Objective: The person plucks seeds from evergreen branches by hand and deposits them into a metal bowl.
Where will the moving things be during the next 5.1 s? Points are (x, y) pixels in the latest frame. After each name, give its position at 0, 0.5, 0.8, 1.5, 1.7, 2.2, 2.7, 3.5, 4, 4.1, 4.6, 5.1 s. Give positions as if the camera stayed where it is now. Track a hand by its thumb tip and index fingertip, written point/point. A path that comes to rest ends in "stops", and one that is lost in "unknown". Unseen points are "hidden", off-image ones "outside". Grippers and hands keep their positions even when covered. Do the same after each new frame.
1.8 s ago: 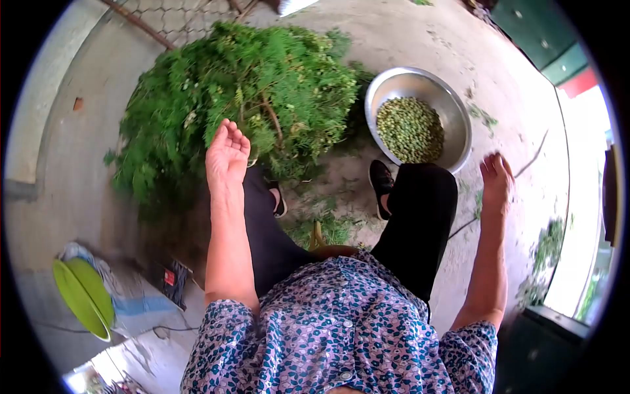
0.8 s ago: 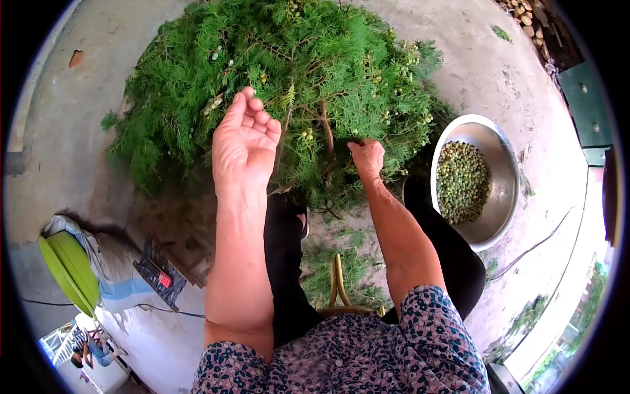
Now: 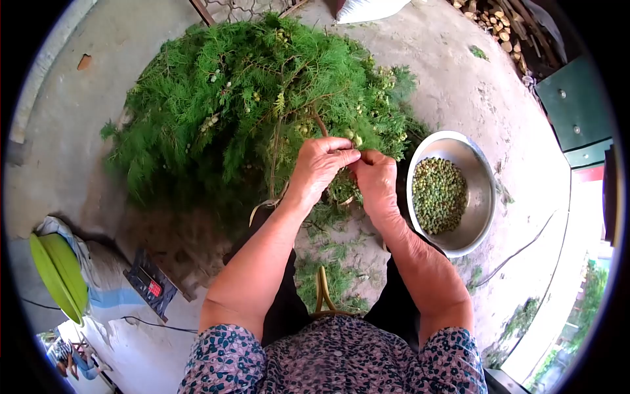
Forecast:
evergreen branch with seed cones: (333, 138) (335, 132) (331, 125) (335, 130) (342, 138) (340, 140) (343, 133) (342, 128) (337, 128) (338, 127) (341, 131) (342, 132)
left hand: (353, 153)/(353, 147) (357, 143)/(360, 145) (362, 140)/(359, 146) (365, 150)/(358, 160) (348, 137)/(348, 141) (358, 130)/(359, 134) (341, 147)/(343, 140) (307, 122)/(308, 122) (306, 112)/(318, 115) (310, 111)/(316, 114) (352, 135)/(353, 132) (363, 146)/(364, 142)
right hand: (348, 158)/(351, 159) (381, 139)/(383, 137) (362, 140)/(361, 147) (375, 140)/(369, 144) (441, 136)/(433, 134) (350, 178)/(350, 158) (381, 144)/(376, 148) (390, 143)/(385, 145) (375, 145)/(370, 147) (373, 147)/(368, 149) (396, 133)/(406, 114) (380, 134)/(372, 130)

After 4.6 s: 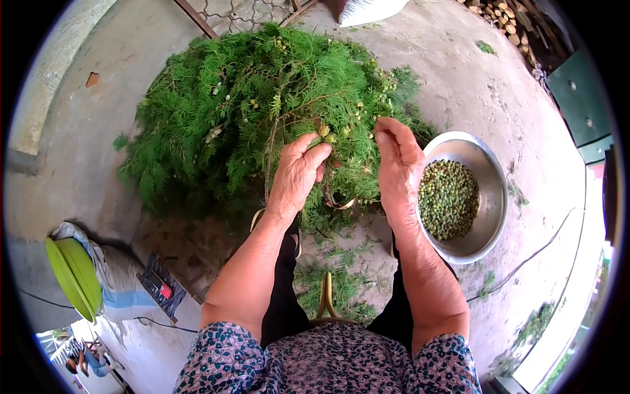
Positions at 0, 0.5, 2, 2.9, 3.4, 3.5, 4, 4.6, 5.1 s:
evergreen branch with seed cones: (337, 138) (340, 139) (347, 140) (345, 155) (332, 160) (331, 158) (349, 138) (330, 126) (331, 130)
left hand: (331, 145)/(334, 142) (345, 155)/(347, 151) (333, 144)/(342, 149) (360, 256)/(353, 255) (363, 308)/(349, 301) (367, 305)/(354, 299) (339, 161)/(345, 158) (342, 139)/(348, 131) (335, 144)/(340, 134)
right hand: (382, 139)/(392, 119) (363, 142)/(354, 138) (344, 169)/(344, 152) (392, 159)/(392, 166) (366, 173)/(366, 172) (370, 170)/(370, 173) (369, 168)/(367, 163) (342, 196)/(344, 179) (396, 167)/(397, 153)

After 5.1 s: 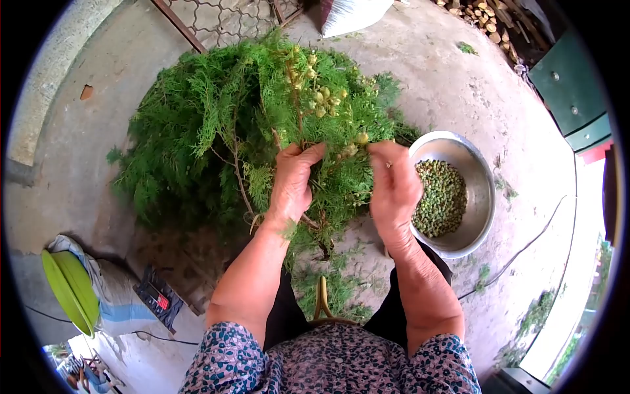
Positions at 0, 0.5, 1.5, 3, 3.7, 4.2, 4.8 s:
left hand: (319, 145)/(323, 136) (324, 144)/(325, 136) (331, 146)/(324, 139) (337, 157)/(333, 144) (328, 144)/(320, 137) stops
right hand: (375, 160)/(375, 147) (338, 178)/(331, 160) (356, 148)/(350, 151) (348, 153)/(344, 144) (358, 139)/(352, 139) (351, 143)/(341, 141) (345, 148)/(339, 149)

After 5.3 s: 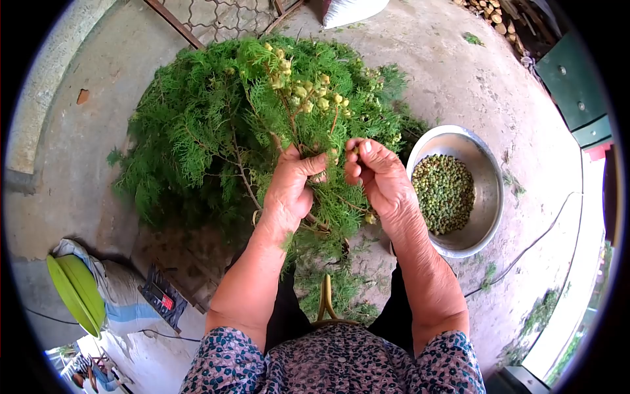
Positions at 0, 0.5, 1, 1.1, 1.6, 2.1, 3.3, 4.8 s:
evergreen branch with seed cones: (310, 133) (320, 132) (317, 133) (317, 132) (330, 137) (326, 140) (327, 134) (333, 149)
handful of green seed cones: (356, 153) hidden hidden hidden hidden (355, 165) (468, 161) hidden
left hand: (327, 154)/(323, 142) (334, 150)/(330, 139) (335, 152)/(333, 144) (334, 151)/(333, 143) (345, 162)/(346, 153) (340, 160)/(343, 152) (323, 141)/(316, 132) (333, 131)/(327, 132)
right hand: (368, 140)/(353, 146) (356, 146)/(352, 149) (338, 174)/(333, 171) (343, 168)/(339, 165) (343, 159)/(350, 149) (360, 145)/(356, 151) (485, 160)/(463, 154) (384, 177)/(378, 161)

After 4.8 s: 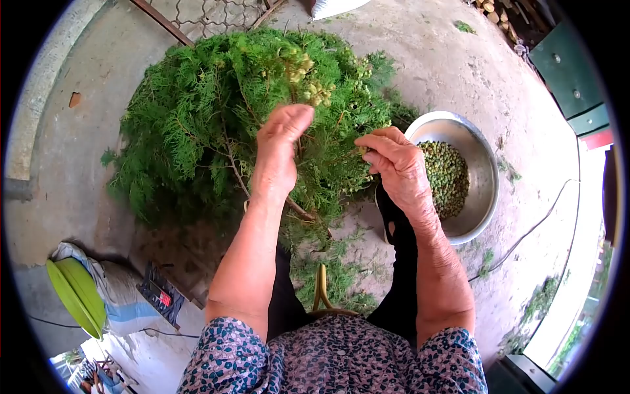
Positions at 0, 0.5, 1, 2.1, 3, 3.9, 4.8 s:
evergreen branch with seed cones: (315, 133) (328, 126) (321, 121) (317, 117) (316, 123) (319, 121) (315, 127)
handful of green seed cones: hidden hidden (367, 133) hidden (461, 154) hidden hidden
left hand: (313, 115)/(308, 116) (347, 156)/(343, 142) (335, 142)/(333, 133) (331, 140)/(328, 137) (319, 138)/(303, 113) (326, 130)/(323, 126) (317, 128)/(317, 128)
right hand: (368, 159)/(362, 143) (355, 145)/(347, 134) (359, 141)/(355, 123) (341, 147)/(344, 131) (476, 146)/(460, 138) (340, 136)/(339, 143) (362, 132)/(357, 128)

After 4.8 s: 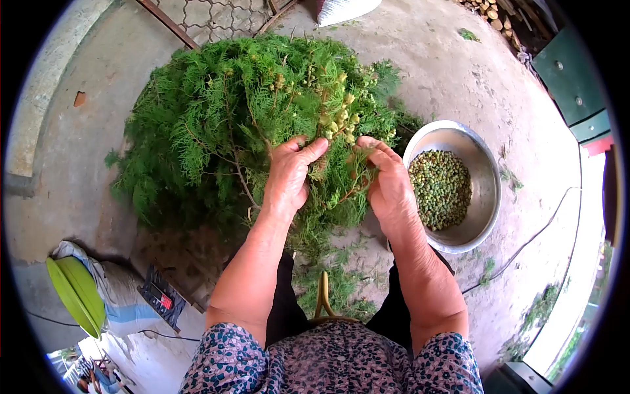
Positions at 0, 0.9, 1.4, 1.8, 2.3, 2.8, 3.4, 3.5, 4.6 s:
evergreen branch with seed cones: (323, 138) (315, 139) (321, 141) (318, 140) (321, 141) (323, 142) (320, 140) (323, 143) (336, 150)
handful of green seed cones: hidden (401, 145) (372, 152) (369, 146) (360, 153) (350, 160) (354, 142) hidden hidden
left hand: (324, 139)/(325, 138) (318, 145)/(315, 146) (320, 146)/(317, 147) (314, 143)/(316, 147) (318, 148)/(319, 152) (321, 148)/(322, 155) (317, 145)/(318, 150) (324, 149)/(323, 153) (335, 153)/(337, 156)
right hand: (369, 144)/(364, 139) (405, 123)/(403, 121) (374, 127)/(366, 129) (373, 125)/(362, 123) (396, 117)/(392, 121) (351, 135)/(343, 132) (337, 148)/(337, 137) (348, 150)/(349, 136) (368, 150)/(368, 127)

